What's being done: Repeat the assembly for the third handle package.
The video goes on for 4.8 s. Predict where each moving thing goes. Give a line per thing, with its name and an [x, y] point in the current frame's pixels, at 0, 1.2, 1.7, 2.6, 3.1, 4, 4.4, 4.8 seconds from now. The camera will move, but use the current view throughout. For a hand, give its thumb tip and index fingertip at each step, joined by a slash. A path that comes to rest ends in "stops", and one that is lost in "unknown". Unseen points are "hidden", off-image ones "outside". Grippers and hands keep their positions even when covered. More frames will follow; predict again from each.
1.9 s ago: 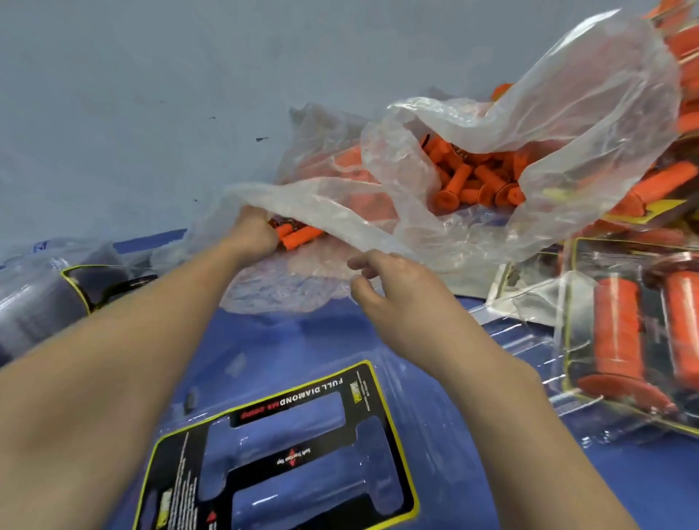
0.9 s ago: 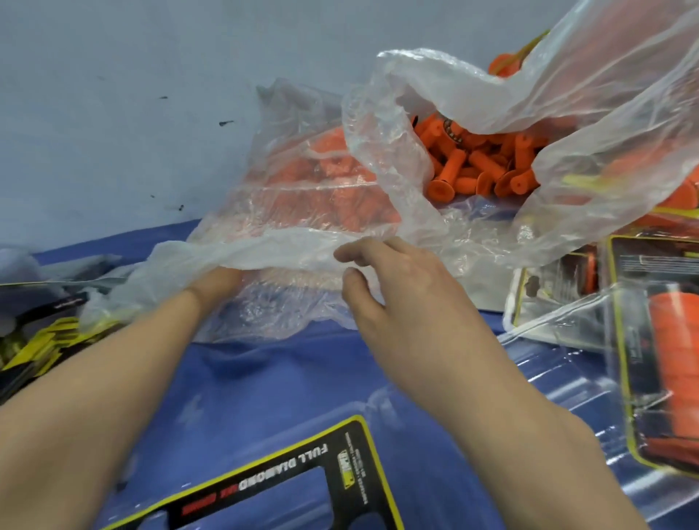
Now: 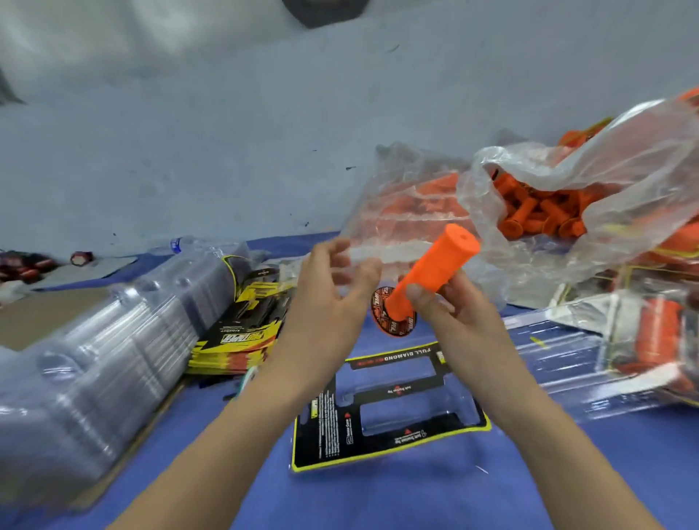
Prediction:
orange handlebar grip: [429, 273] [397, 305] [382, 301] [390, 364] [391, 373] stops
orange handlebar grip: [520, 216] [520, 216] [520, 216] [520, 216] [520, 216] [520, 216] [540, 207] [528, 211]
large open plastic bag of orange grips: [579, 197] [579, 197] [579, 197] [579, 197] [579, 197] [579, 197] [559, 188] [532, 183]
left hand: [378, 255]/[359, 238] [345, 302]/[337, 314] [344, 316]/[328, 315] [339, 347]/[335, 375] [343, 348]/[331, 368] [477, 267]/[480, 283] [541, 229]/[537, 214] [531, 234]/[524, 225]
right hand: [406, 287]/[401, 283] [382, 315]/[383, 298] [393, 318]/[394, 303] [445, 359]/[434, 345] [442, 360]/[431, 349] [526, 248]/[518, 244] [586, 250]/[567, 250] [602, 259]/[589, 251]

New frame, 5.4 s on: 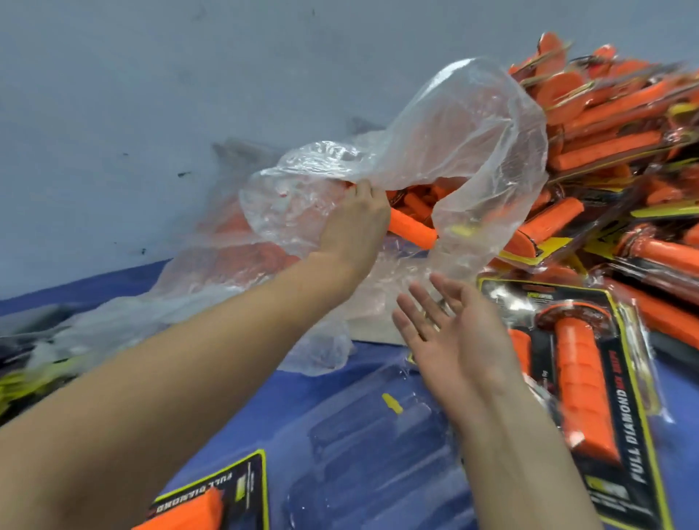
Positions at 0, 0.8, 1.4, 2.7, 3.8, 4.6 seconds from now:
orange handlebar grip: [180, 516] [180, 516] [180, 516] [180, 516] [180, 516] [154, 516]
orange handlebar grip: [404, 226] [94, 461] outside outside outside outside
clear plastic clamshell package: [317, 481] [317, 481] [317, 481] [317, 481] [305, 475] outside
black and yellow insert card: [218, 494] [218, 494] [218, 494] [218, 494] [218, 494] [200, 500]
large open plastic bag of orange grips: [410, 186] [395, 216] stops
left hand: [368, 212]/[376, 189] [36, 450]/[31, 421] outside outside outside outside
right hand: [437, 279]/[421, 270] [40, 458]/[78, 430] outside outside outside/[438, 495] outside

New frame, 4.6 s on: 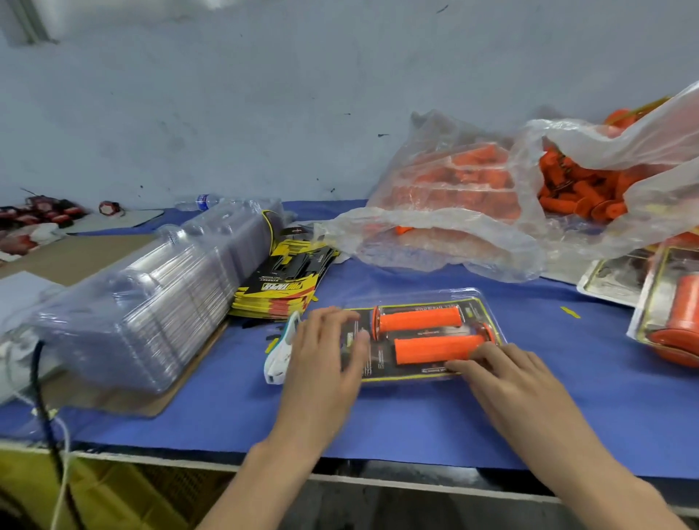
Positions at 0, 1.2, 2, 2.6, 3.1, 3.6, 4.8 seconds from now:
orange handlebar grip: [417, 319] [412, 322] [426, 323] [432, 318] [430, 318] [437, 324] [414, 333]
orange handlebar grip: [442, 349] [436, 349] [467, 348] [467, 342] [463, 342] [487, 336] [425, 303]
clear plastic clamshell package: [404, 340] [406, 337] [427, 342] [436, 334] [433, 333] [452, 348] [445, 331]
black and yellow insert card: [404, 341] [403, 337] [423, 345] [432, 336] [430, 334] [448, 350] [441, 333]
left hand: [359, 332]/[358, 320] [401, 363]/[392, 365] [454, 365]/[450, 372] [399, 370]/[391, 378] [401, 373]/[393, 377] [379, 378]/[387, 374] [422, 363]/[422, 366]
right hand: [494, 390]/[462, 365] [500, 366]/[510, 368] [528, 366]/[535, 370] [534, 361]/[538, 357] [496, 363]/[490, 362] [502, 373]/[489, 375] [476, 405]/[467, 388]

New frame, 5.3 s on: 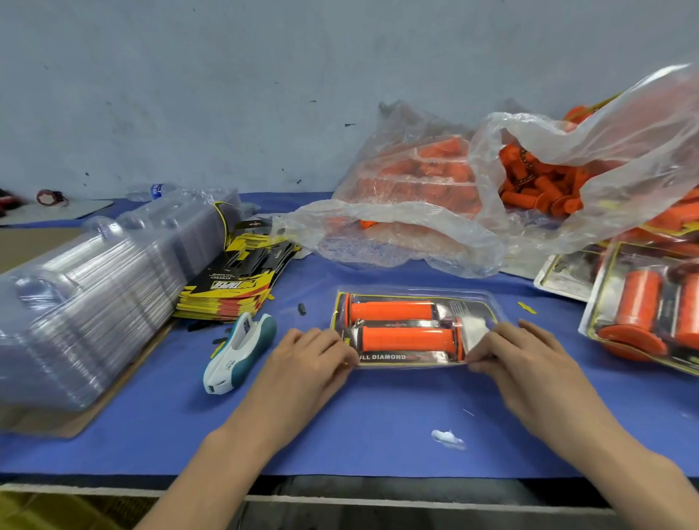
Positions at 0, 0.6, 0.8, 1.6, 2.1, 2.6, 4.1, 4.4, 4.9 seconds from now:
orange handlebar grip: [407, 339] [427, 351] [426, 346] [442, 333] [425, 323] [422, 321] [392, 322] stops
orange handlebar grip: [390, 311] [397, 323] [392, 323] [396, 334] [386, 334] [387, 337] [400, 353] [403, 354] [400, 349]
clear plastic clamshell package: [417, 328] [438, 336] [431, 335] [429, 335] [409, 326] [406, 324] [377, 337] [382, 335] [381, 332]
black and yellow insert card: [415, 329] [436, 337] [429, 336] [428, 335] [408, 326] [405, 325] [376, 337] stops
white and teal stapler: [238, 353] [238, 353] [238, 353] [238, 353] [238, 353] [238, 353] [238, 353] [238, 353] [245, 339]
left hand: [346, 370]/[350, 367] [348, 382]/[361, 372] [359, 369]/[368, 369] [374, 371]/[370, 373] [376, 369]/[366, 371] [386, 382]/[377, 384] [387, 375]/[381, 378] [360, 378]/[346, 374] [272, 335]/[248, 317]
right hand: [490, 367]/[483, 367] [424, 384]/[418, 386] [431, 381]/[420, 380] [391, 395]/[401, 391] [406, 381]/[407, 382] [408, 384]/[404, 384] [419, 381]/[421, 381] [416, 380]/[424, 382] [414, 383]/[413, 379]

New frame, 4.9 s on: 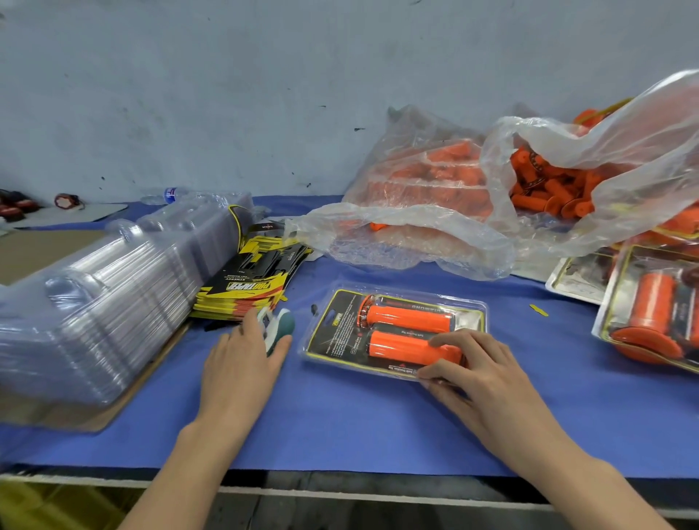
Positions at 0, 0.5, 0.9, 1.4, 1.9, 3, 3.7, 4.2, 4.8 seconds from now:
orange handlebar grip: [404, 318] [409, 316] [410, 317] [410, 317] [410, 318] [419, 313] [415, 324] [401, 318] [387, 324]
orange handlebar grip: [414, 350] [416, 345] [416, 347] [416, 348] [409, 346] [432, 342] [458, 343] [443, 310] [412, 303]
clear plastic clamshell package: [395, 332] [398, 330] [399, 331] [400, 331] [401, 331] [414, 327] [422, 346] [418, 337] [409, 335]
black and yellow insert card: [394, 333] [397, 331] [398, 331] [399, 331] [400, 331] [411, 328] [420, 347] [418, 337] [408, 335]
white and teal stapler: [262, 339] [364, 414] [386, 394] [389, 399] [392, 409] [241, 351] stops
left hand: [288, 335]/[264, 318] [382, 369]/[388, 421] [404, 346]/[419, 389] [409, 350]/[422, 394] [409, 355]/[422, 403] [328, 330]/[310, 304] [360, 347]/[355, 356] [366, 353]/[374, 374] [375, 348]/[376, 364]
right hand: [429, 382]/[427, 379] [426, 372]/[424, 372] [425, 374]/[427, 376] [424, 382]/[430, 379] [422, 384]/[409, 353] [454, 374]/[443, 370] [447, 390]/[430, 386] [454, 401]/[421, 376] [435, 394]/[420, 375]

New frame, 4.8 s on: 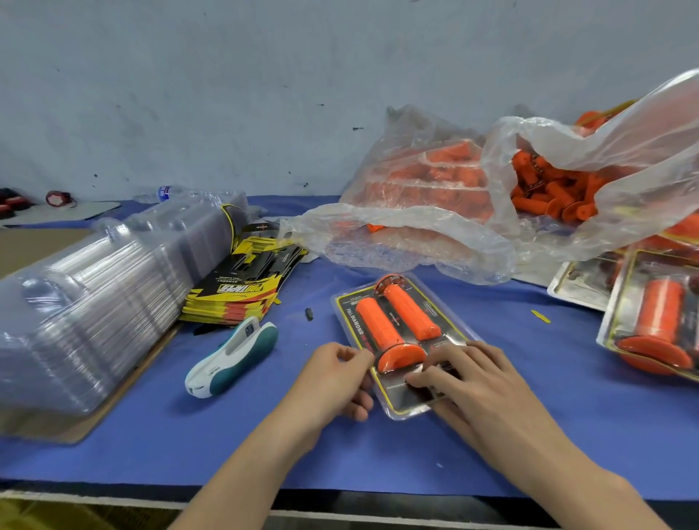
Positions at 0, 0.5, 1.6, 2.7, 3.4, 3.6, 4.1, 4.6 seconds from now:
orange handlebar grip: [383, 331] [386, 336] [369, 331] [361, 329] stops
orange handlebar grip: [410, 309] [392, 305] [364, 302] stops
clear plastic clamshell package: [406, 342] [413, 332] [381, 327] stops
black and yellow insert card: [405, 342] [411, 333] [379, 327] stops
white and teal stapler: [230, 357] [230, 357] [230, 357] [230, 357] [273, 363] [342, 431] [380, 403] [380, 407]
left hand: [371, 356]/[372, 373] [378, 353]/[386, 369] [358, 339]/[346, 372] [403, 377]/[411, 367] [295, 324]/[286, 339] [370, 373]/[379, 425] [409, 352]/[414, 404] [411, 356]/[413, 407]
right hand: [433, 405]/[418, 385] [424, 384]/[416, 382] [454, 378]/[452, 380] [430, 387]/[424, 379] [440, 384]/[422, 386] [439, 384]/[419, 386] [429, 399]/[421, 391] [418, 397]/[407, 355]

